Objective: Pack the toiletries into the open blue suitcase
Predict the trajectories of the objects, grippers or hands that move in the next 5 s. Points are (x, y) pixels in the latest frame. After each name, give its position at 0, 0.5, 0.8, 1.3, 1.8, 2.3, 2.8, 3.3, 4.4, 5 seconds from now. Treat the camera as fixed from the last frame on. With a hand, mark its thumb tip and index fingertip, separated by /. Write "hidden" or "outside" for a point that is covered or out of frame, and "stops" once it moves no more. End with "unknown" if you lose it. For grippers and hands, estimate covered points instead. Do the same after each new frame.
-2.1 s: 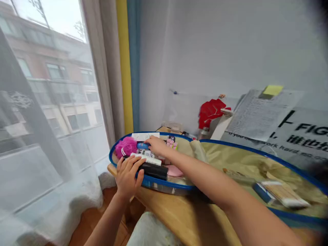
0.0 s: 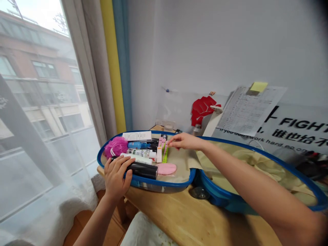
small brown hair clip: (168, 144) (162, 160) (160, 161) (162, 161) (167, 160) (168, 151) (162, 155) (158, 162) (159, 157) (160, 160)
right hand: (170, 144)/(168, 145) (160, 161)/(163, 159) (160, 161)/(162, 159) (161, 160)/(163, 159) (166, 161)/(168, 161) (166, 151)/(167, 155) (171, 158)/(160, 155) (164, 163)/(157, 163) (161, 157)/(159, 159) (168, 158)/(160, 160)

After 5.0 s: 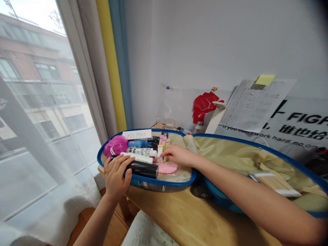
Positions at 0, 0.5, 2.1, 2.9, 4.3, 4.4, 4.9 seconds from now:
pack of cotton swabs: (277, 184) (277, 184) hidden (161, 153) stops
white and blue box with a curved line: (253, 177) (253, 177) (253, 177) (253, 177) (260, 180) (255, 167) (171, 148)
right hand: (169, 157)/(160, 159) (160, 161)/(164, 160) unknown

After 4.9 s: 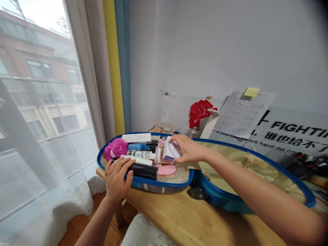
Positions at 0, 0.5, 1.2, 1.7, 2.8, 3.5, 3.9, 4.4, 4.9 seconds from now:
blue suitcase: (198, 170) (198, 170) (198, 170) (198, 170) (195, 170) (183, 169) (179, 163) (182, 164) (182, 164)
white and blue box with a curved line: (171, 150) (163, 156) (163, 156) (143, 144) (143, 144) (143, 144) (143, 144) (143, 144) (144, 140)
left hand: (130, 169)/(134, 161) (130, 169)/(134, 160) (130, 169)/(134, 160) (130, 169)/(135, 158) (167, 179)/(169, 176) (135, 165)/(137, 161) (134, 163)/(135, 160) (138, 145)/(136, 141) (147, 145)/(134, 141)
right hand: (175, 162)/(170, 143) (167, 169)/(161, 152) (161, 168)/(159, 153) (213, 175)/(206, 160) (272, 221)/(266, 215) (224, 216)/(220, 214) (216, 202)/(212, 199) (273, 201)/(258, 184) (273, 199)/(255, 186)

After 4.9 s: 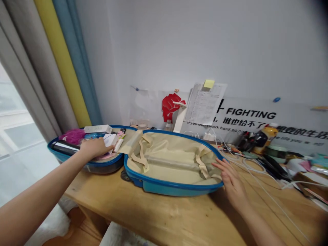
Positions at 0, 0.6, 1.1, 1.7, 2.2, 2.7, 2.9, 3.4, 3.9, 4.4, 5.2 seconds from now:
white and blue box with a curved line: (110, 141) (143, 135) (188, 167) (196, 174) (198, 174) (195, 174) stops
long white carton: (98, 129) (98, 129) (98, 129) (98, 129) (98, 129) (98, 129) (98, 129) (104, 128) (105, 120) (153, 137) (170, 165)
left hand: (114, 145)/(100, 143) (142, 142)/(138, 129) (183, 175)/(181, 161) (192, 186)/(191, 169) (197, 182)/(193, 166) (170, 145)/(172, 143) (125, 128)/(127, 123) (103, 132)/(108, 125) (107, 124)/(109, 117) (166, 137)/(174, 120) (178, 166)/(184, 150)
right hand: (221, 172)/(212, 164) (220, 171)/(211, 166) (220, 171)/(211, 167) (217, 179)/(209, 168) stops

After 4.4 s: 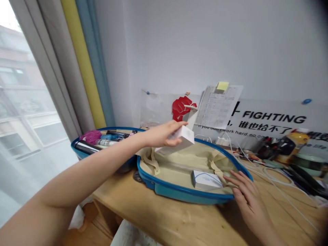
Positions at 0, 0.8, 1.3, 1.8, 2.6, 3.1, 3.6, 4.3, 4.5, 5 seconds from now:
long white carton: (175, 141) (182, 168) (183, 169) (186, 174) (180, 174) stops
black cylindrical bottle: (89, 148) (89, 148) (89, 148) (89, 148) (89, 148) (96, 151) (96, 149) (179, 153) (185, 169) (180, 179)
left hand: (179, 140)/(187, 124) (190, 171)/(196, 154) (187, 173)/(192, 157) (189, 182)/(191, 170) (175, 179)/(179, 162) (98, 151)/(112, 144) (91, 151)/(101, 146) (176, 160)/(186, 141) (188, 177)/(191, 160) (181, 186)/(184, 172)

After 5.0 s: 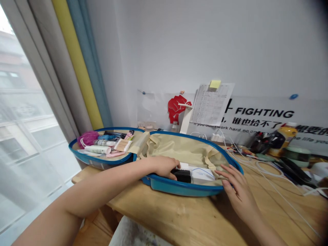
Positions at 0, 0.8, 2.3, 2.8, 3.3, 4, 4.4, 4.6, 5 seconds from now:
small clear bottle with white cap: (106, 143) (106, 143) (108, 143) (136, 121) (171, 149) (169, 157) stops
left hand: (176, 181)/(179, 168) (168, 180)/(172, 171) (108, 146)/(110, 144) (137, 125)/(141, 118) (174, 152)/(178, 148) (172, 158)/(174, 151) (172, 147)/(173, 145) (144, 134)/(149, 131) (97, 150)/(106, 145)

